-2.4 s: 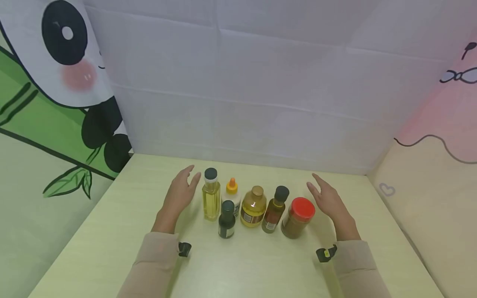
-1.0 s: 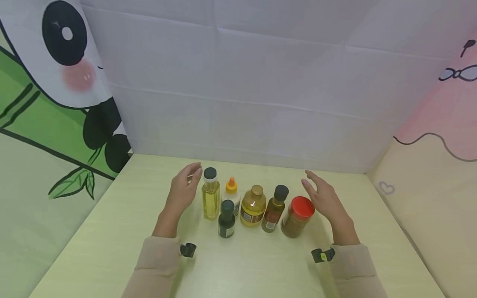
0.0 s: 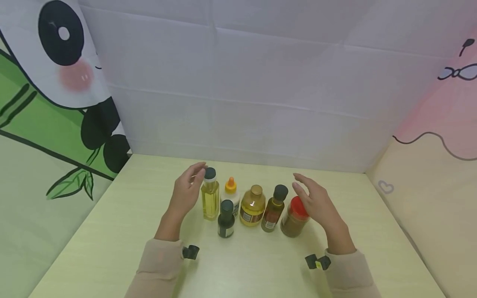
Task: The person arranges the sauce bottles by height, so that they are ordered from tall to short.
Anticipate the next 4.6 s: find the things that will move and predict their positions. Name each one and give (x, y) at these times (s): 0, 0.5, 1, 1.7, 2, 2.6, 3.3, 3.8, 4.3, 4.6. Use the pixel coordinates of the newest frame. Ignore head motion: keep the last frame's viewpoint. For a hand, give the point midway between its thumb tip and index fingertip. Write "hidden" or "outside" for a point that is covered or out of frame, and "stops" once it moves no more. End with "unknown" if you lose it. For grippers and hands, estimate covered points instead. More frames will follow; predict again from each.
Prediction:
tall clear bottle of yellow oil: (210, 196) (210, 196) (210, 196) (210, 196) (213, 196) (213, 195) (207, 186) (205, 180) (202, 173) (201, 171)
left hand: (198, 166) (201, 168) (205, 170) (209, 172) (209, 173) (208, 171) (202, 160) (199, 154) (195, 148) (194, 145)
right hand: (286, 180) (281, 181) (274, 186) (271, 189) stops

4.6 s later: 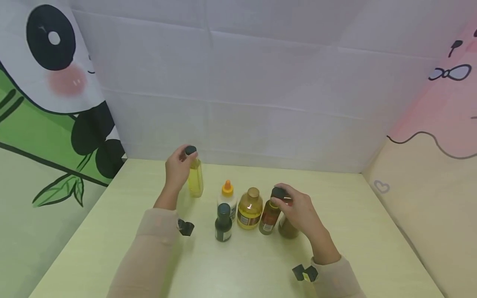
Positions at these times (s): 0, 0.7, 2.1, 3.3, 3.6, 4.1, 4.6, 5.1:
left hand: (188, 148) (187, 144) (185, 144) (185, 157) (192, 162) (203, 169) (212, 176) (218, 183)

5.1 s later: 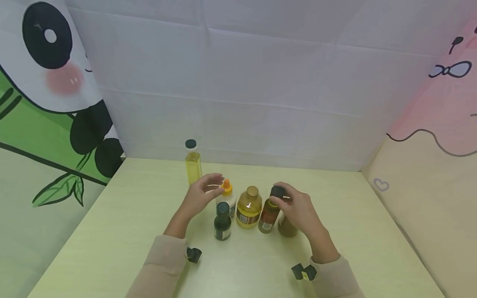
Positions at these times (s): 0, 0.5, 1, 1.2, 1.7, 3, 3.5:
black-capped bottle with red label: (270, 211) (270, 211) (270, 211) (270, 211) (271, 211) (276, 187) (271, 177)
right hand: (265, 192) (265, 193) (265, 193) (266, 191) (266, 191) (274, 164) (269, 154)

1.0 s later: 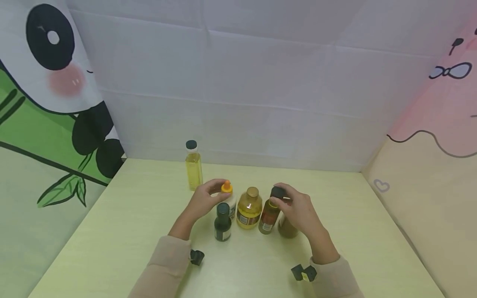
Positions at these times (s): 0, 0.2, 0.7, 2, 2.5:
black-capped bottle with red label: (271, 212) (271, 212) (271, 211) (277, 188) (271, 178)
right hand: (265, 193) (266, 192) (267, 192) (274, 165) (269, 155)

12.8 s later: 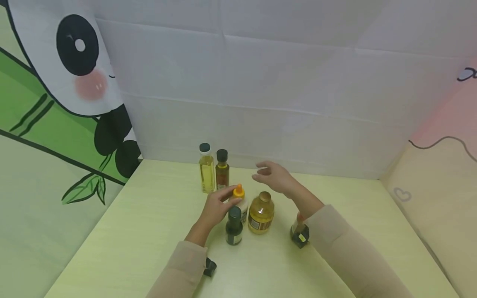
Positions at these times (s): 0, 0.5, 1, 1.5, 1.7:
right hand: (248, 171) (251, 179) (254, 189) (256, 194) (256, 195)

